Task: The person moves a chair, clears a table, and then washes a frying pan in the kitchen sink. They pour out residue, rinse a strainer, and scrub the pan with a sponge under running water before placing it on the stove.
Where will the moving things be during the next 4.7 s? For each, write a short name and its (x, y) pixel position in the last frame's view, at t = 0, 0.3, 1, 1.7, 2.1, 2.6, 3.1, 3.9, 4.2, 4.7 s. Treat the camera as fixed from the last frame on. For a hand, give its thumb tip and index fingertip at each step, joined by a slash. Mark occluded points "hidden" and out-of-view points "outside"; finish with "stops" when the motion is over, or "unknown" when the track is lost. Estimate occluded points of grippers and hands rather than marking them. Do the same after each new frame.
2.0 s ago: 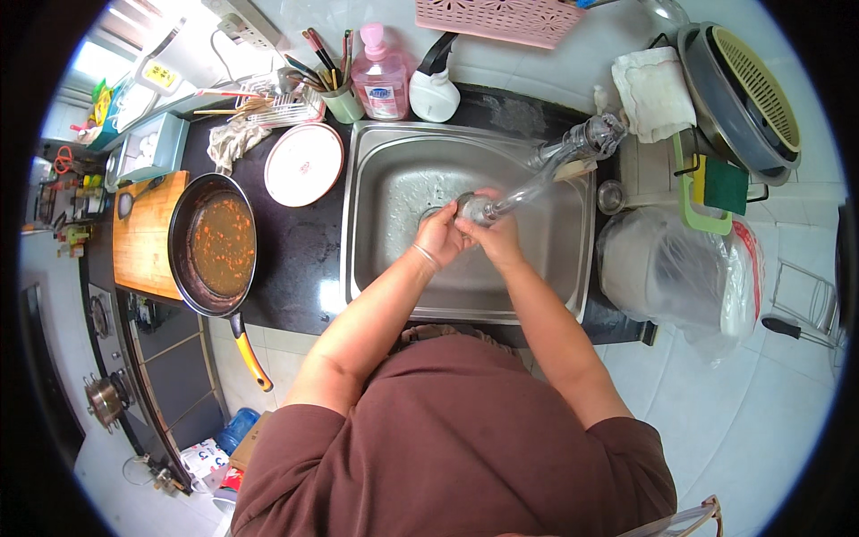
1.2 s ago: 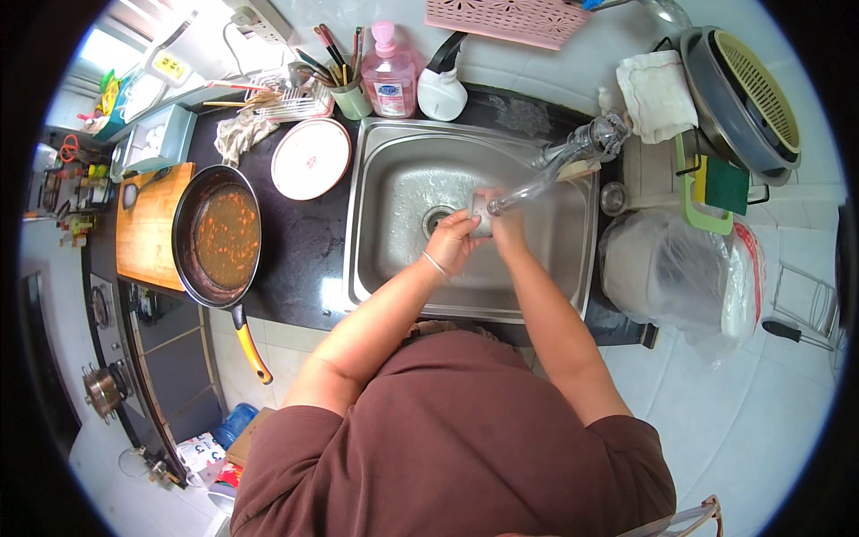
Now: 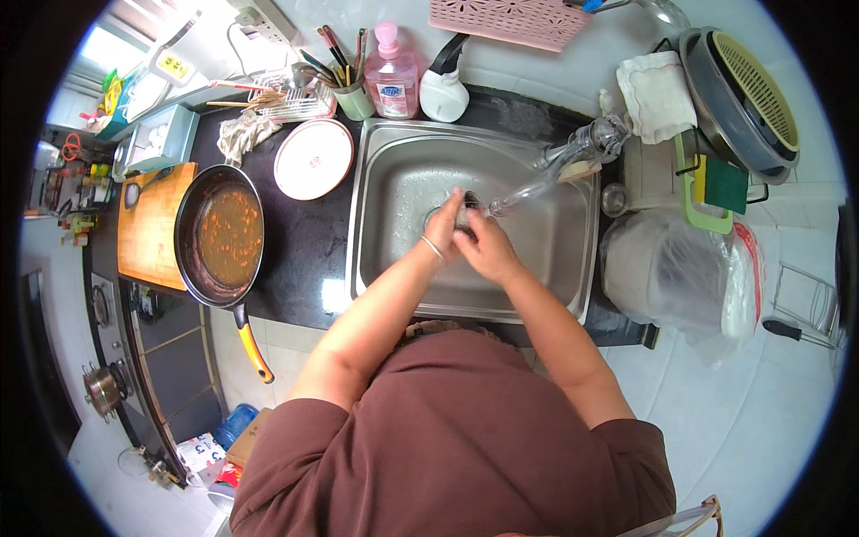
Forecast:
small metal sink strainer: (467, 211) (469, 220) (466, 216) (456, 202) (452, 239) (446, 228) stops
black frying pan with orange handle: (220, 236) (220, 236) (220, 236) (220, 236) (220, 236) (220, 236) (224, 236) (232, 255) (246, 254) (319, 222)
left hand: (456, 189)/(478, 203) (455, 193)/(483, 205) (449, 197)/(471, 203) (450, 175)/(463, 188) (392, 233)/(383, 225) (240, 327)/(202, 327) (261, 321)/(268, 325) (286, 344)/(284, 347) (302, 383)/(297, 382) (344, 382)/(333, 378)
right hand: (457, 235)/(467, 209) (464, 264)/(462, 231) (459, 243)/(468, 202) (456, 220)/(459, 211) (451, 238)/(454, 243) (446, 250)/(442, 237) (484, 255)/(482, 257) (483, 260)/(482, 261) (455, 252)/(454, 251) (472, 258)/(469, 258)

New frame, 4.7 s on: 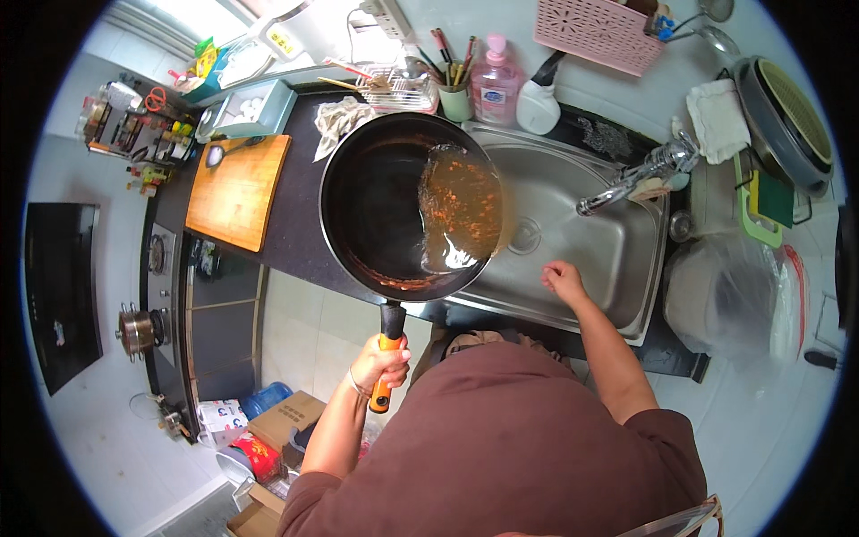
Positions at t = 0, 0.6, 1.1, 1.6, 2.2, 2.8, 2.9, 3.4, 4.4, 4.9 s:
black frying pan with orange handle: (411, 205) (458, 185) (473, 187) (478, 199) (482, 202) (512, 219) (511, 220) (514, 219) (521, 224) (536, 224)
steel wool scrubber: (605, 137) (605, 137) (605, 137) (605, 137) (605, 137) (605, 137) (598, 134) (609, 120) (594, 162) (599, 161)
left hand: (410, 355)/(399, 351) (433, 322)/(420, 313) (430, 313)/(422, 304) (434, 317)/(426, 308) (437, 318)/(429, 311) (461, 318)/(455, 316) (463, 320)/(456, 316) (467, 318)/(459, 315) (474, 311)/(470, 311) (508, 292)/(499, 298)
right hand: (545, 269)/(541, 268) (568, 288)/(564, 288) (566, 280)/(562, 280) (576, 283)/(572, 282) (584, 248)/(587, 241) (599, 152)/(613, 131) (603, 150)/(614, 135) (612, 120)/(626, 122) (606, 165)/(602, 160) (614, 162)/(598, 152)

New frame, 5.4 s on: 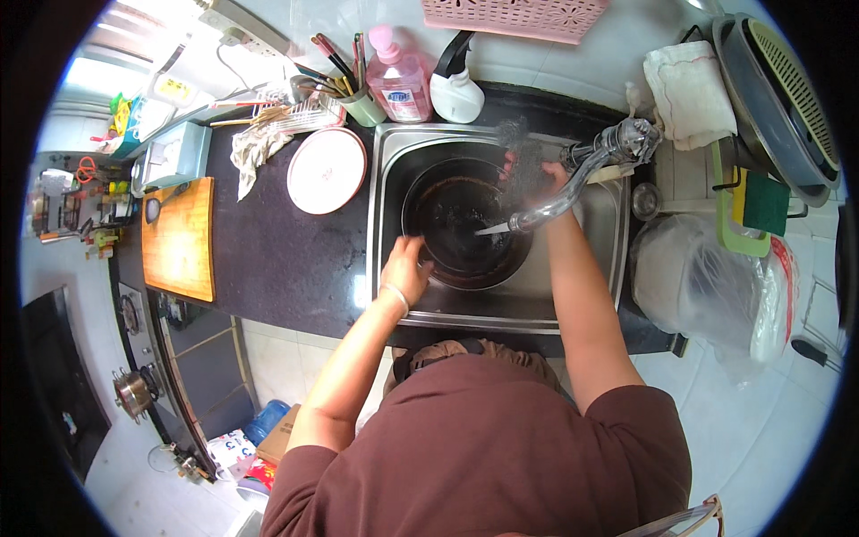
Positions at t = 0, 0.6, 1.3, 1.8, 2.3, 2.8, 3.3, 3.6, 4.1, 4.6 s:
steel wool scrubber: (522, 166) (527, 248) (542, 267) (475, 242) (459, 185) (489, 193) (480, 195) (428, 237) (490, 198) (476, 290)
left hand: (427, 266)/(421, 239) (468, 225)/(474, 226) (492, 127)/(490, 130) (401, 303)/(392, 293) (401, 293)/(401, 290) (403, 296)/(403, 292) (405, 292)/(406, 290) stops
right hand: (546, 164)/(517, 151) (541, 220)/(528, 215) (552, 248)/(545, 246) (475, 254)/(476, 239) (456, 188)/(470, 177) (475, 202)/(476, 187) (475, 209)/(473, 195) (429, 244)/(431, 231) (490, 210)/(487, 199) (483, 296)/(477, 289)

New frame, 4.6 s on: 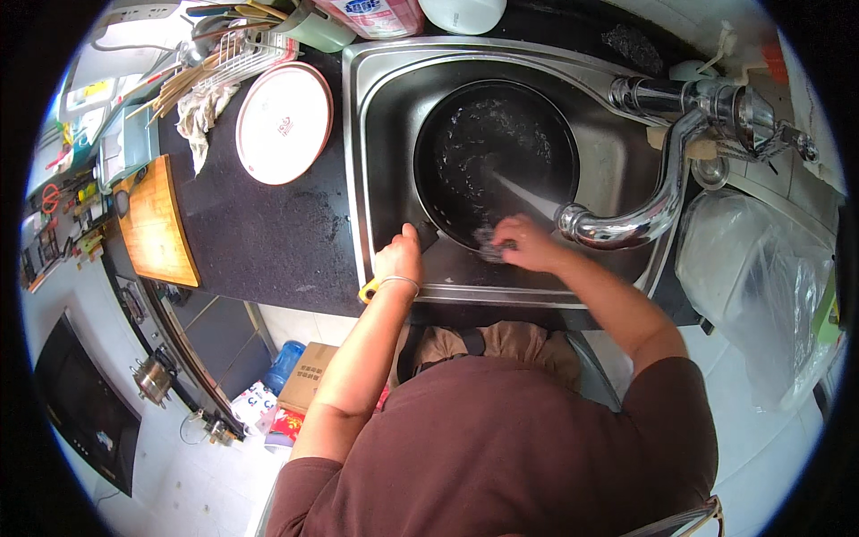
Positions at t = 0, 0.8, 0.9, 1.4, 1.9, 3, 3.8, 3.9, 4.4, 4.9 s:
steel wool scrubber: (493, 244) (482, 149) (447, 137) (374, 27) (373, 10) (504, 160) (443, 114) (453, 104) (477, 98) (431, 151)
white plate with pink rim: (285, 124) (285, 124) (285, 124) (285, 124) (285, 124) (273, 124) (230, 147) stops
left hand: (407, 247)/(406, 240) (346, 123)/(331, 69) (319, 48)/outside outside outside (325, 125)/(328, 105) (416, 247)/(412, 240) stops
right hand: (501, 252)/(495, 243) (469, 149)/(469, 135) (455, 137)/(456, 121) (400, 12)/outside outside (529, 152)/(517, 140) (439, 123)/(453, 111) (445, 107)/(461, 97) (470, 97)/(480, 88) (424, 168)/(425, 148)

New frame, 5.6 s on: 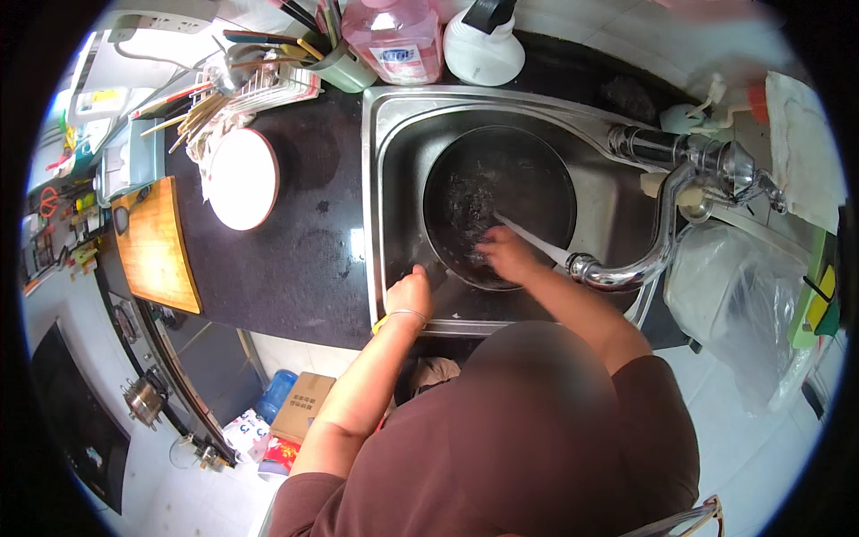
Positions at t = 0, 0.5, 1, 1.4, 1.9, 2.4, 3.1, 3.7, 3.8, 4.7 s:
steel wool scrubber: (481, 252) (488, 242) (437, 211) (514, 284) (558, 190) (474, 258) (527, 205) (426, 170) (462, 139) (451, 246)
right hand: (487, 256)/(482, 247) (495, 252)/(489, 247) (438, 209)/(441, 195) (528, 291)/(514, 282) (554, 208)/(553, 203) (486, 268)/(470, 254) (519, 219)/(515, 203) (432, 189)/(426, 179) (459, 144)/(458, 138) (455, 253)/(452, 241)

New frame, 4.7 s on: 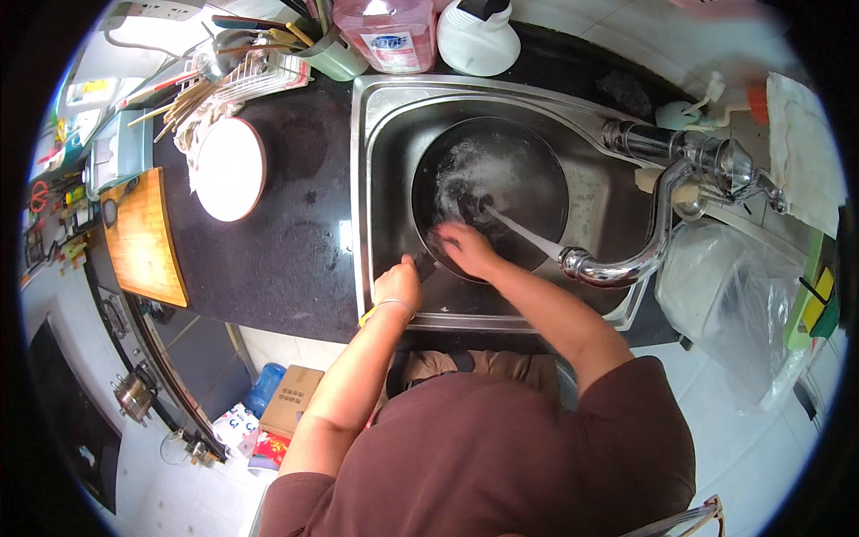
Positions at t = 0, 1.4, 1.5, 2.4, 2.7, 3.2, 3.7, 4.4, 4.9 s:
steel wool scrubber: (440, 239) (459, 205) (500, 203) (496, 251) (442, 244) (536, 148) (454, 247) (520, 181) (517, 181)
right hand: (444, 246)/(441, 234) (472, 215)/(465, 201) (491, 213)/(485, 202) (503, 249)/(503, 236) (449, 257)/(447, 243) (538, 168)/(532, 156) (463, 257)/(455, 244) (512, 201)/(512, 190) (502, 193)/(503, 185)

